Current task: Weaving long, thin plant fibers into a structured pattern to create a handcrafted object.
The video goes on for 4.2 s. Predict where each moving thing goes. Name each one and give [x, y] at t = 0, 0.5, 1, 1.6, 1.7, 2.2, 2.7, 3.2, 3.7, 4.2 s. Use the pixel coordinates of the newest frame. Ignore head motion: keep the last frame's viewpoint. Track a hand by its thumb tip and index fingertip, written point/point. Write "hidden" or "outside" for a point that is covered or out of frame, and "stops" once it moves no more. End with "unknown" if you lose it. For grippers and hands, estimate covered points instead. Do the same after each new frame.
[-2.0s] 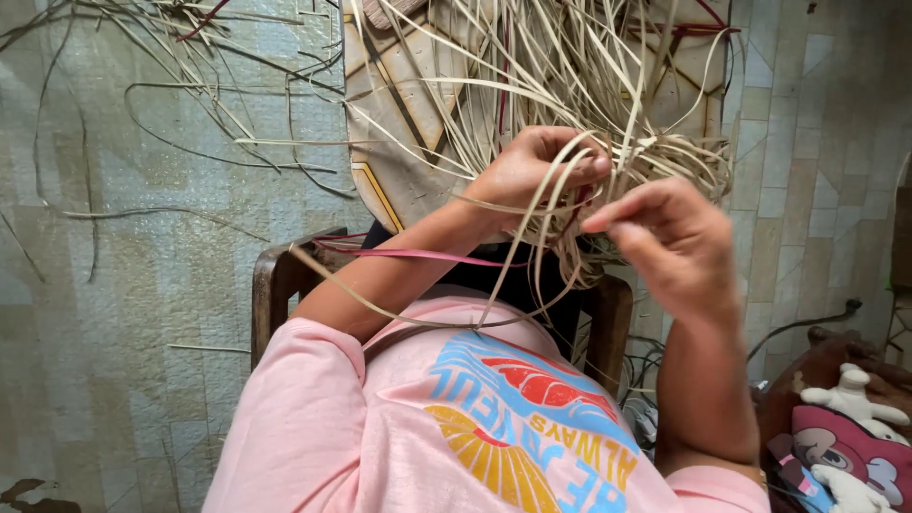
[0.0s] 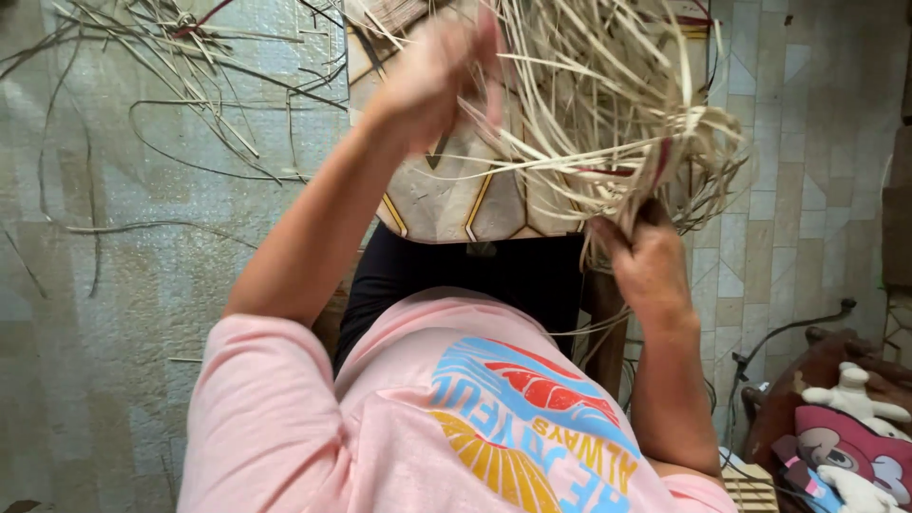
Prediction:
partly woven straw piece with long loose fibers: [658, 160] [629, 175] [621, 125] [600, 115] [612, 100] [610, 83] [632, 108] [643, 118] [631, 115] [623, 121]
left hand: [491, 16]/[500, 55] outside/[659, 0] outside [561, 99]/[560, 101] [569, 119]/[568, 120] [556, 91]/[554, 93] [606, 113]/[594, 142] [603, 26]/[585, 53] [586, 149]/[582, 142] [596, 141]/[590, 137]
right hand: [592, 223]/[610, 209] [584, 257]/[575, 253] [591, 204]/[589, 198] [574, 200]/[591, 165] [645, 126]/[637, 110] [720, 136]/[778, 66] [621, 150]/[624, 120] [625, 184]/[628, 190] [593, 186]/[601, 193] [576, 193]/[589, 195]

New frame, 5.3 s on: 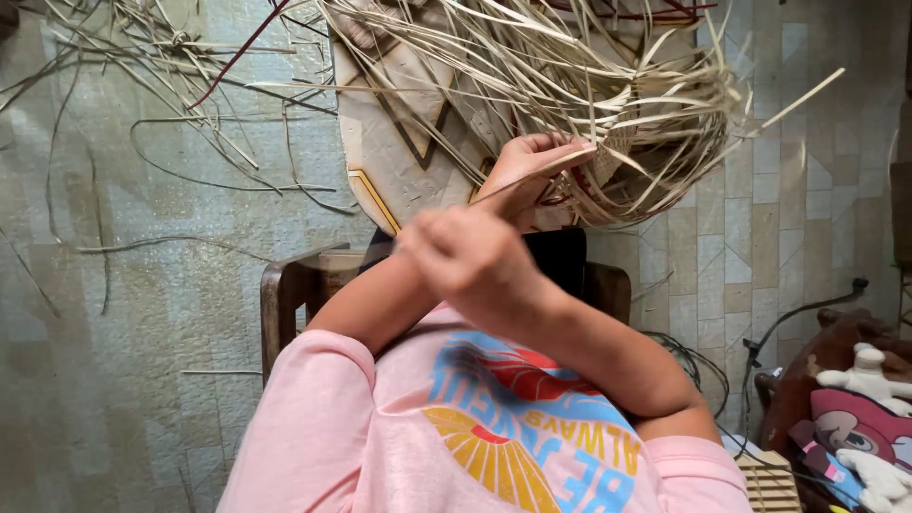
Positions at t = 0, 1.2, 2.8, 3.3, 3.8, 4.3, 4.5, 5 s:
partly woven straw piece with long loose fibers: [630, 135] [600, 134] [633, 126] [644, 132] [623, 127] [616, 116] [620, 123] [609, 133]
left hand: [604, 155]/[593, 172] [572, 147]/[569, 152] [616, 136]/[614, 153] [652, 144]/[638, 168] [584, 127]/[566, 107] [592, 119]/[578, 140] [596, 135]/[593, 140] [577, 148]/[572, 151]
right hand: [402, 233]/[402, 236] [649, 133]/[649, 148] [864, 110]/[830, 64] [664, 160]/[661, 160] [759, 236]/[754, 234] [614, 125]/[609, 120] [611, 152]/[603, 150] [591, 162]/[592, 158]

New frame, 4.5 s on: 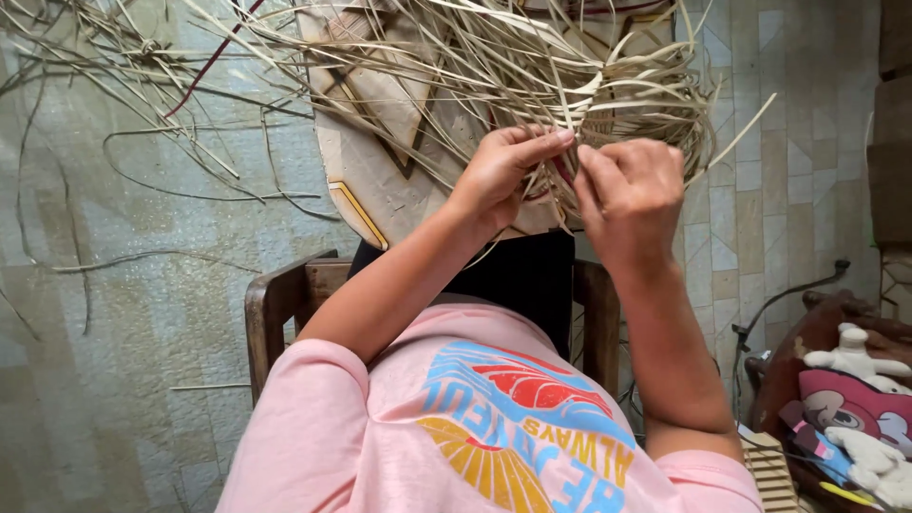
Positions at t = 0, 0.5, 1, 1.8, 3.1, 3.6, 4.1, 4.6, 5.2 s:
partly woven straw piece with long loose fibers: [598, 125] [588, 136] [594, 130] [592, 137] [594, 135] [591, 137] [607, 140] [604, 148] [604, 153]
left hand: [575, 138]/[572, 142] [557, 150]/[552, 153] [572, 161]/[563, 117] [461, 141]/[457, 130] [512, 132]/[510, 138] [533, 135]/[512, 159] [476, 131]/[489, 158] [576, 156]/[569, 171] [564, 175]/[576, 176]
right hand: [590, 155]/[583, 153] [571, 167]/[572, 163] [564, 144]/[577, 142] [569, 156]/[552, 141] [576, 137]/[582, 142] [564, 134]/[580, 135] [604, 142]/[601, 138] [609, 131]/[612, 118] [619, 165]/[639, 125]

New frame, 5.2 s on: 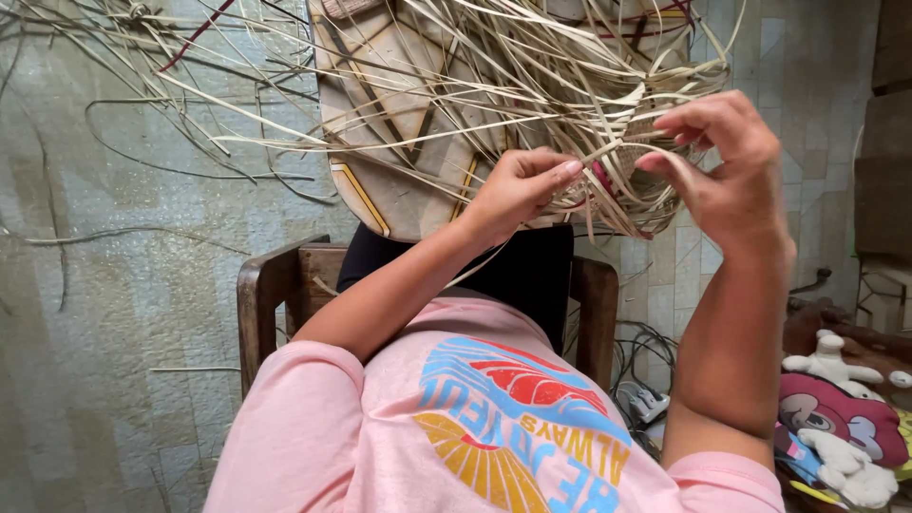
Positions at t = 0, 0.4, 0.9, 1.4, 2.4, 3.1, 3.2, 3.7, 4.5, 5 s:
partly woven straw piece with long loose fibers: [621, 150] [612, 155] [604, 158] [600, 152] [589, 170] [586, 166] [587, 167] [587, 165] [584, 159] [590, 168]
left hand: [578, 169]/[589, 171] [579, 177]/[587, 180] [578, 182]/[587, 180] [573, 159]/[584, 155] [554, 180]/[550, 187] [545, 173]/[544, 187] [548, 173]/[543, 188] [552, 173]/[539, 193] [555, 169]/[561, 178] [562, 184]/[569, 175]
right hand: [636, 162]/[660, 122] [615, 161]/[618, 136] [626, 153]/[586, 171] [592, 157]/[575, 160] [564, 158]/[559, 158] [570, 158]/[564, 155] [575, 139]/[563, 149] [558, 156]/[548, 159] [570, 179]/[562, 169] [594, 189]/[599, 160]

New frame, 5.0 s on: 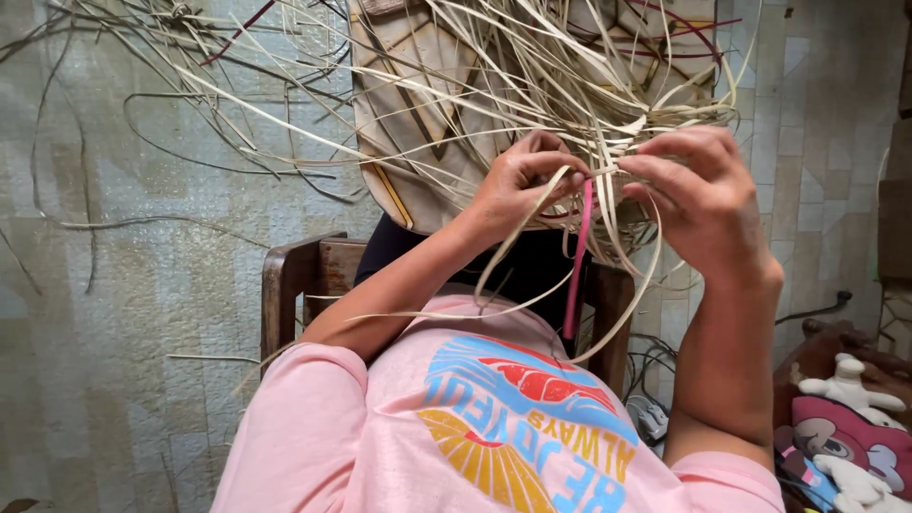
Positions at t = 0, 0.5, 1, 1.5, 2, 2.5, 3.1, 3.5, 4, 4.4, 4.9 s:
partly woven straw piece with long loose fibers: [613, 168] [615, 171] [613, 178] [609, 180] [604, 182] [602, 183] [605, 186] [605, 187] [607, 187] [601, 188] [605, 197]
left hand: [584, 183]/[591, 175] [589, 183]/[598, 182] [593, 189]/[595, 179] [599, 192]/[598, 187] [592, 190]/[587, 186] [600, 196]/[593, 192] [601, 214]/[601, 207] [596, 191]/[596, 194] [595, 202]/[595, 204] [590, 200]/[597, 194] [594, 222]/[587, 218]
right hand: [616, 189]/[623, 160] [601, 199]/[591, 188] [591, 177]/[597, 164] [607, 209]/[599, 200] [606, 164]/[610, 152] [582, 178]/[590, 165] [584, 171]/[599, 161] [604, 225]/[602, 220] [582, 148]/[592, 156] [592, 181]/[597, 166] [586, 161]/[581, 163]

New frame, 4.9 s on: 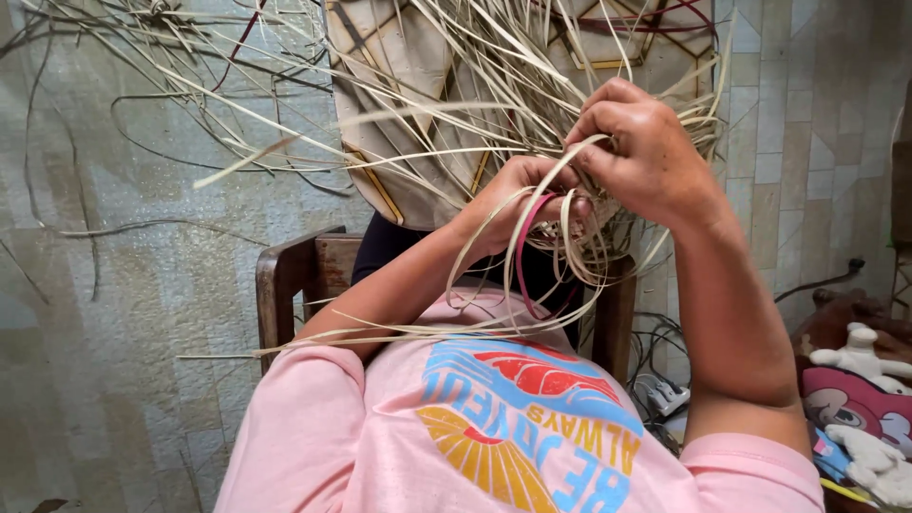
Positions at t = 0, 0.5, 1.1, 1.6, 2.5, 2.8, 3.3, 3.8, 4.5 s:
partly woven straw piece with long loose fibers: [598, 182] [594, 179] [595, 193] [595, 204] [596, 213] [597, 216] [597, 211] [589, 202] [610, 173]
left hand: [588, 210]/[581, 205] [578, 179]/[580, 190] [589, 203]/[580, 215] [586, 210]/[580, 213] [584, 218]/[584, 225] [589, 216]/[586, 222] [594, 217]/[577, 224] [579, 195]/[569, 205] [586, 175]/[583, 183]
right hand: [577, 145]/[572, 148] [591, 217]/[598, 201] [577, 260]/[578, 257] [595, 213]/[581, 210] [602, 212]/[617, 195] [597, 224]/[613, 219] [589, 194]/[596, 188] [590, 192]/[608, 183] [804, 131]/[789, 127]

